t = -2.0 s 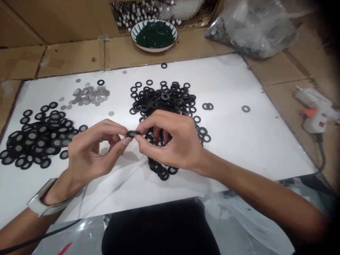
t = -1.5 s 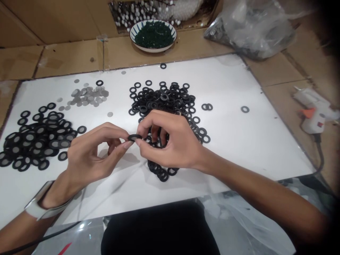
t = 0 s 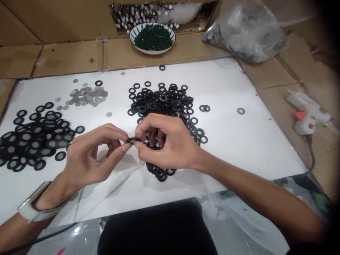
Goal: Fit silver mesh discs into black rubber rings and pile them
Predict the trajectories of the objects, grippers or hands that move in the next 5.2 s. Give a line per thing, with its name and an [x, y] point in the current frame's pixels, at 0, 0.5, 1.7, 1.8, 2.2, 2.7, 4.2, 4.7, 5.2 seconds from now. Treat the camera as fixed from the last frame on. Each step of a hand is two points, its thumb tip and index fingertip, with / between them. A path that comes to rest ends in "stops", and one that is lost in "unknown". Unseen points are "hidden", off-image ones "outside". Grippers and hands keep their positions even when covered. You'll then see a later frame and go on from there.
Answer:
black rubber ring with mesh disc: [133, 140] [134, 139] [132, 144] [130, 143] [124, 139] [125, 141] [129, 135] [131, 134] [130, 140]
left hand: [128, 147]/[130, 142] [129, 147]/[131, 131] [134, 150]/[133, 135] [135, 152]/[130, 134] [135, 150]/[123, 133] [136, 155]/[124, 133] [124, 138]/[126, 141] [125, 140]/[130, 134] [123, 140]/[128, 137]
right hand: [136, 145]/[141, 144] [135, 148]/[140, 141] [124, 156]/[135, 147] [122, 154]/[134, 146] [124, 144]/[132, 146] [124, 146]/[129, 147] [122, 150]/[130, 138] [130, 139]/[134, 139] [134, 141]/[133, 143]

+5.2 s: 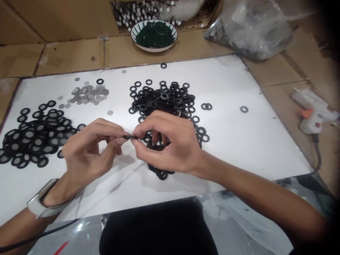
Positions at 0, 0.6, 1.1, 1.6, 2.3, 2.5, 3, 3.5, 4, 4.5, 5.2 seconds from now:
black rubber ring with mesh disc: [130, 137] [131, 137] [132, 137] [134, 136] [133, 135] [133, 134] [133, 135] [131, 137] [130, 142] [130, 144] [129, 145]
left hand: [123, 138]/[129, 135] [125, 139]/[130, 135] [128, 139]/[130, 137] [129, 137]/[132, 136] [130, 135]/[131, 136] [130, 136]/[130, 137] [132, 141]/[137, 124] [133, 143]/[133, 128] [135, 147]/[125, 133] [135, 150]/[134, 131] [132, 148]/[134, 132]
right hand: [135, 139]/[134, 141] [138, 137]/[135, 140] [137, 140]/[137, 139] [138, 140]/[139, 139] [139, 138]/[139, 137] [136, 138]/[138, 136] [124, 144]/[136, 137] [122, 148]/[132, 141] [121, 152]/[131, 146] [121, 154]/[133, 148] [121, 154]/[130, 148]

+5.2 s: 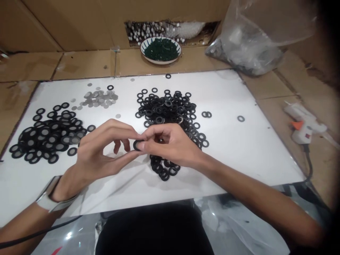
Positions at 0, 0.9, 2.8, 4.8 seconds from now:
left hand: [139, 149]/[144, 133] [138, 147]/[140, 136] [95, 103]/[103, 99] [129, 126]/[130, 126]
right hand: [132, 152]/[138, 147] [130, 144]/[136, 144] [160, 93]/[157, 85] [111, 97]/[112, 92]

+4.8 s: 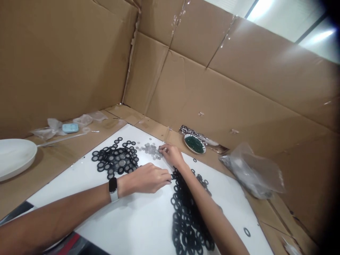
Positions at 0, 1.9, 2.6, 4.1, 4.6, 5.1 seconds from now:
black rubber ring: [172, 178] [173, 183] [177, 194] [181, 196] stops
silver mesh disc: [160, 149] [196, 182] [180, 195] stops
left hand: [168, 183]/[166, 181] [175, 183]/[170, 184] [177, 195]/[169, 197] [180, 198]/[174, 199] stops
right hand: [158, 151]/[159, 148] [202, 184]/[199, 185] [181, 197]/[182, 194] [183, 195]/[183, 195] [183, 199]/[185, 197] [180, 197]/[181, 199]

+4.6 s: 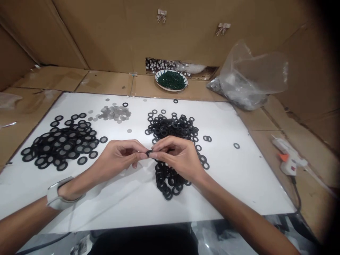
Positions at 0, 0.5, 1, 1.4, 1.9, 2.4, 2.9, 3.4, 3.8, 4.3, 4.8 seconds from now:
left hand: [150, 156]/[147, 160] [149, 154]/[145, 160] [147, 151]/[144, 157] [145, 151]/[142, 158] [148, 162]/[148, 159] [149, 154]/[146, 155] [148, 157]/[146, 158] stops
right hand: [147, 158]/[154, 152] [148, 155]/[152, 156] [149, 156]/[153, 157] [150, 156]/[153, 158] [158, 156]/[157, 159] [151, 155]/[153, 153] [152, 157]/[156, 159] [154, 155]/[156, 155] [153, 159]/[150, 156] [151, 159]/[155, 159] [152, 158]/[156, 160]

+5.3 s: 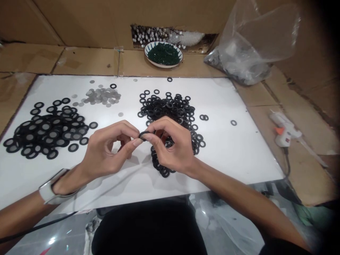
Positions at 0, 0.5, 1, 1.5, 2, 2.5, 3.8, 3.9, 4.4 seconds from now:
left hand: [139, 140]/[141, 142] [136, 140]/[137, 144] [136, 138]/[137, 141] [139, 133]/[137, 138] [141, 136]/[138, 136] [141, 133]/[137, 135] [143, 137]/[142, 137] stops
right hand: [143, 134]/[147, 137] [142, 137]/[146, 139] [143, 143]/[146, 143] [142, 140]/[142, 140] [143, 137]/[147, 138] [139, 141]/[145, 140] [141, 139]/[146, 137] stops

